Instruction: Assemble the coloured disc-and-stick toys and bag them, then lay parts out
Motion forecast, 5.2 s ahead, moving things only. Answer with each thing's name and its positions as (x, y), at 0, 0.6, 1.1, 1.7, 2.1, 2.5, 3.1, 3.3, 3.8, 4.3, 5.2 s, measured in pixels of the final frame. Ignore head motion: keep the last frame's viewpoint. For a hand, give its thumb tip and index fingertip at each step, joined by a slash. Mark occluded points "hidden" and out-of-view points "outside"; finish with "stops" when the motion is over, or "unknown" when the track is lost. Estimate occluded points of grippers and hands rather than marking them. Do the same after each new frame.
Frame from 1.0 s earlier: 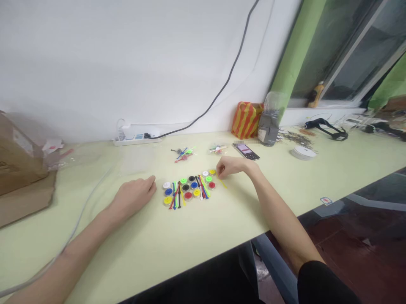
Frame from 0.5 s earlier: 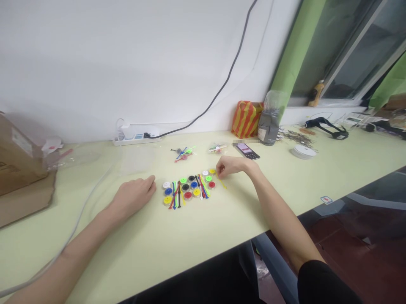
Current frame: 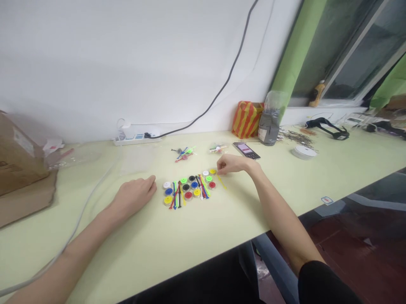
red plastic stick: (180, 158) (179, 159) (183, 159) (168, 176) (173, 177) (201, 155) (228, 169) (228, 171) (227, 178) (225, 181) hidden
red plastic disc: (185, 157) (184, 158) (181, 160) (170, 182) (176, 186) hidden hidden hidden hidden hidden (169, 179)
left hand: (155, 183)/(151, 190) (153, 185)/(151, 190) (158, 177)/(158, 173) (176, 185)/(171, 185) (180, 189)/(176, 189) (158, 180)/(158, 187) (160, 176)/(157, 182) (161, 176)/(158, 182) (163, 176)/(159, 182) (164, 176)/(160, 182) (174, 183)/(168, 179)
right hand: (219, 175)/(222, 175) (188, 159)/(184, 156) (181, 161)/(181, 159) (173, 181)/(172, 178) (173, 183)/(175, 181) (199, 157)/(199, 160) (227, 163)/(224, 163) (227, 169)/(226, 168) (226, 176)/(224, 176) (225, 178)/(223, 178) (190, 175)/(189, 175)

